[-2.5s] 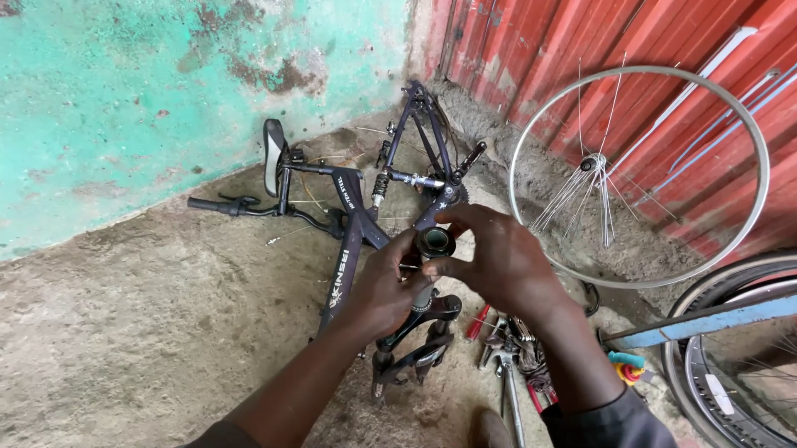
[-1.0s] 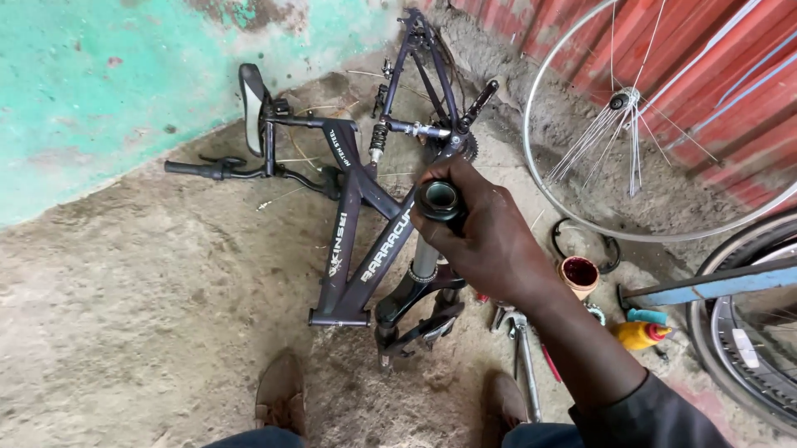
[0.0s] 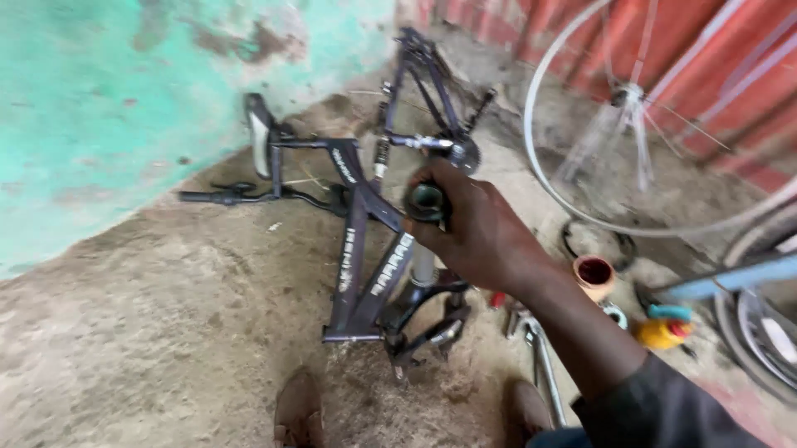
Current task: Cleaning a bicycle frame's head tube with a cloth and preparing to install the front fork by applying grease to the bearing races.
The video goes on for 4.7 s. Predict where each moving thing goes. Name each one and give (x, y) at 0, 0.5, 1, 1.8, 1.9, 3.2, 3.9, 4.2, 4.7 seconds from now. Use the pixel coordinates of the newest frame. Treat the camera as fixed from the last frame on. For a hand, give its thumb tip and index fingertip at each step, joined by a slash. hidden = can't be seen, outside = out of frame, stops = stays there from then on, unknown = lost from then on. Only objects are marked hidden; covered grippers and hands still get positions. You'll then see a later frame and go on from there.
black suspension fork with silver steerer tube: (422, 294) (419, 275) (410, 291) (406, 312) (410, 310) (413, 309) (413, 311) (410, 305) (416, 314)
black threaded headset race: (426, 200) (423, 184) (414, 198) (419, 217) (417, 221) (420, 217) (427, 214) (420, 211) (437, 222)
caged ball bearing ring: (417, 274) (418, 264) (409, 277) (406, 302) (406, 301) (414, 297) (413, 297) (409, 294) (417, 301)
left hand: (299, 152)/(312, 140) (298, 127)/(315, 116) (257, 149)/(286, 142) (374, 202)/(422, 187) (376, 206)/(430, 194) (378, 205)/(411, 191) (370, 197)/(436, 194) (367, 203)/(415, 185) (360, 200)/(421, 218)
right hand: (412, 222)/(418, 196) (405, 213)/(411, 182) (400, 224)/(399, 186) (443, 229)/(430, 183) (436, 232)/(432, 188) (432, 248)/(431, 184) (415, 252)/(420, 197) (430, 253)/(428, 199) (427, 262)/(415, 200)

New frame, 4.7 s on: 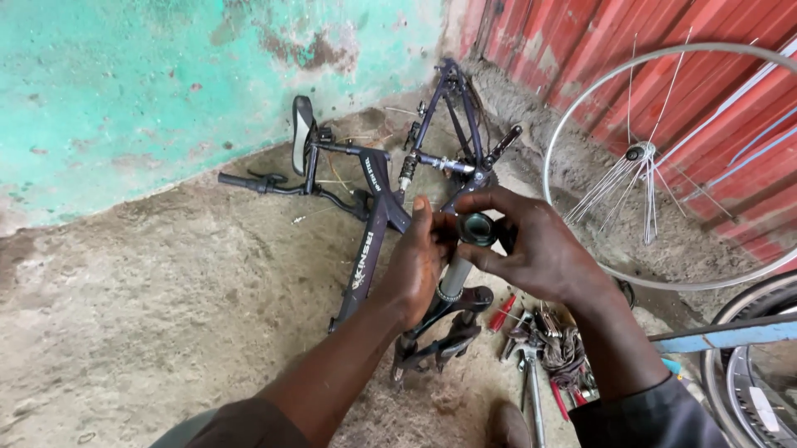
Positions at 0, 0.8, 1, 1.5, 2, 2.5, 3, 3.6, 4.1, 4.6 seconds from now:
black threaded headset race: (477, 228) (462, 221) (468, 224) (462, 220) (465, 222) (467, 230) (466, 229) (473, 236) (467, 232) (468, 230)
left hand: (413, 201)/(459, 225) (426, 204)/(474, 201) (424, 208)/(474, 213) (415, 206)/(471, 223) (423, 210)/(475, 219) (424, 207)/(481, 221) (426, 206)/(481, 224) (432, 206)/(495, 227) (431, 210)/(466, 212) (430, 206)/(485, 221)
right hand: (465, 259)/(460, 208) (492, 226)/(500, 194) (470, 243)/(482, 205) (492, 232)/(503, 196) (493, 226)/(498, 198) (463, 242)/(478, 204) (463, 251)/(476, 206) (486, 254)/(495, 198) (452, 263)/(461, 212) (487, 246)/(489, 216)

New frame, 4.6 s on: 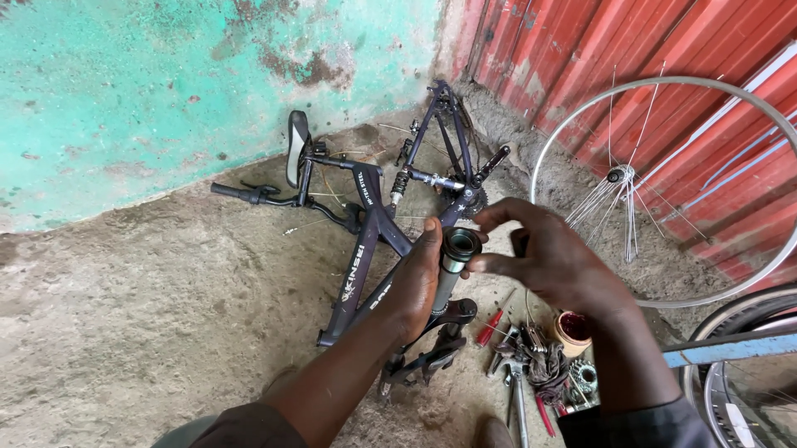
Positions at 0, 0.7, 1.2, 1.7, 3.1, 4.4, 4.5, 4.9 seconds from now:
black threaded headset race: (462, 244) (464, 244) (466, 247) (462, 243) (455, 237) (462, 272) stops
left hand: (426, 220)/(479, 235) (429, 221)/(482, 232) (435, 219)/(472, 224) (429, 219)/(467, 234) (418, 215)/(473, 240) (451, 251)/(459, 218) (457, 250)/(463, 216) (457, 263)/(449, 233)
right hand: (481, 259)/(483, 230) (463, 269)/(465, 228) (455, 267)/(451, 229) (445, 264)/(457, 219) (486, 246)/(483, 213) (443, 290)/(443, 277) (437, 289)/(438, 283) (432, 288)/(436, 287)

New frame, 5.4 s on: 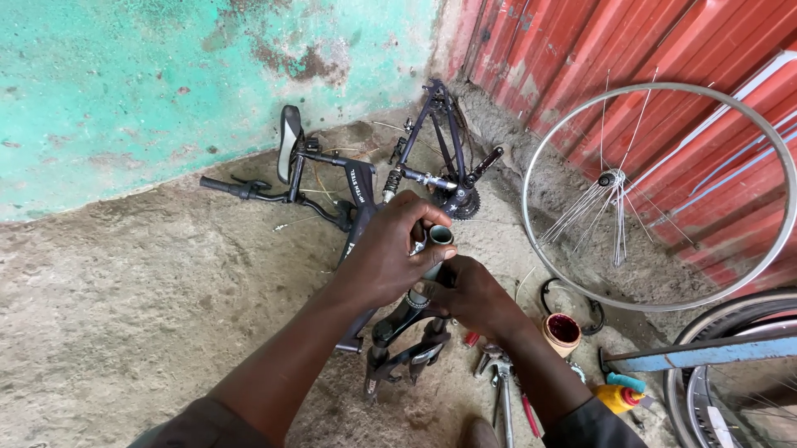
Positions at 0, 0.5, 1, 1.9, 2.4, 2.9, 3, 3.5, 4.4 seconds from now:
black suspension fork with silver steerer tube: (412, 310) (415, 310) (418, 317) (418, 311) (417, 313) (417, 314) (417, 313) (428, 315) (426, 302)
black threaded headset race: (445, 275) (449, 280) hidden hidden hidden hidden hidden (526, 258) (502, 269)
caged ball bearing ring: (416, 300) (419, 301) (418, 309) (422, 288) (434, 267) (451, 205) (458, 206) (478, 224) (477, 244)
left hand: (448, 249)/(447, 224) (388, 218)/(403, 225) (417, 323)/(414, 289) (420, 300)/(419, 274) (432, 280)/(429, 249) (468, 228)/(457, 191) (475, 228)/(461, 193) (486, 245)/(481, 206) (454, 242)/(438, 229)
right hand: (417, 288)/(427, 294) (428, 297)/(432, 288) (441, 310)/(446, 297) (444, 317)/(444, 306) (441, 323)/(442, 311) (444, 327)/(441, 312) (445, 326)/(442, 311) (519, 223)/(498, 238) (490, 236)/(484, 248)

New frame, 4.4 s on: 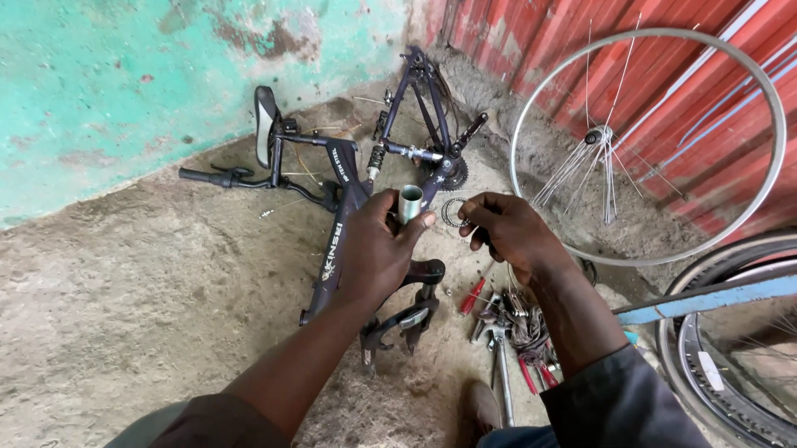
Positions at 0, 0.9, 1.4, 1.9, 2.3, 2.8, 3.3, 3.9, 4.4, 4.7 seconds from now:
black suspension fork with silver steerer tube: (406, 276) (435, 262) (448, 251) (454, 234) (451, 235) (456, 243) (448, 239) (456, 247) stops
black threaded headset race: (483, 236) hidden hidden hidden hidden hidden (520, 263) (510, 259) (502, 255) (499, 247)
caged ball bearing ring: (456, 213) (485, 203) (473, 231) (482, 222) (478, 223) (487, 233) (515, 243) (506, 247) (503, 230) (497, 216)
left hand: (430, 212)/(413, 201) (460, 218)/(461, 193) (462, 216)/(453, 184) (404, 232)/(433, 225) (425, 245)/(436, 242) (442, 228)/(459, 244) (433, 227)/(471, 238) (459, 164)/(462, 171) (498, 224)/(487, 234) (499, 221)/(489, 222)
right hand: (469, 204)/(464, 216) (495, 197)/(491, 206) (474, 229)/(469, 235) (489, 218)/(483, 224) (493, 216)/(482, 220) (496, 225)/(487, 225) (518, 240)/(512, 241) (509, 243)/(502, 242) (514, 233)/(508, 223) (508, 222)/(502, 216)

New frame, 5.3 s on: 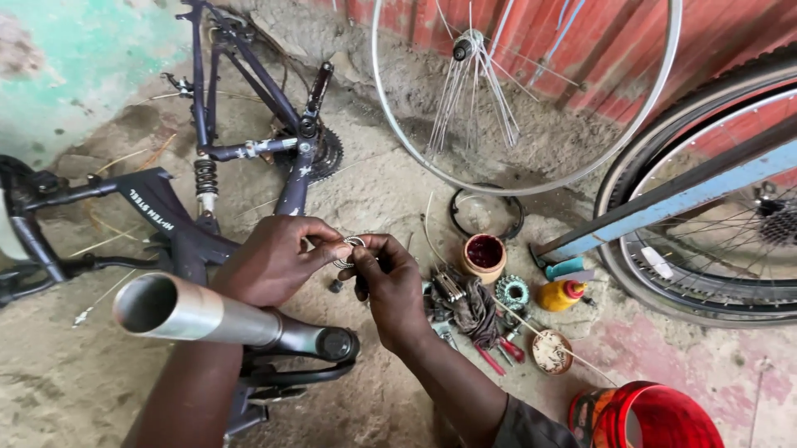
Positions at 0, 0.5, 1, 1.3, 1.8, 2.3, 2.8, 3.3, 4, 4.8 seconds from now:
black threaded headset race: (362, 286) hidden hidden hidden (402, 299) (364, 273) (353, 271) (372, 257) (480, 303) (475, 308)
caged ball bearing ring: (349, 251) hidden hidden hidden hidden (355, 270) (353, 271) (372, 257) (480, 303) (475, 308)
left hand: (336, 250)/(336, 248) (328, 239)/(325, 246) (329, 237)/(326, 245) (328, 236)/(327, 243) (326, 254)/(330, 251) (347, 258)/(342, 277) (342, 251)/(335, 269) (344, 240)/(336, 267) (339, 240)/(330, 256) (339, 229)/(325, 244)
right hand: (361, 252)/(358, 248) (436, 331)/(437, 327) (446, 317)/(450, 311) (442, 320)/(451, 309) (393, 306)/(395, 272) (344, 301)/(363, 231) (342, 306)/(362, 247) (363, 282)/(378, 240) (467, 315)/(492, 304) (449, 362)/(458, 339)

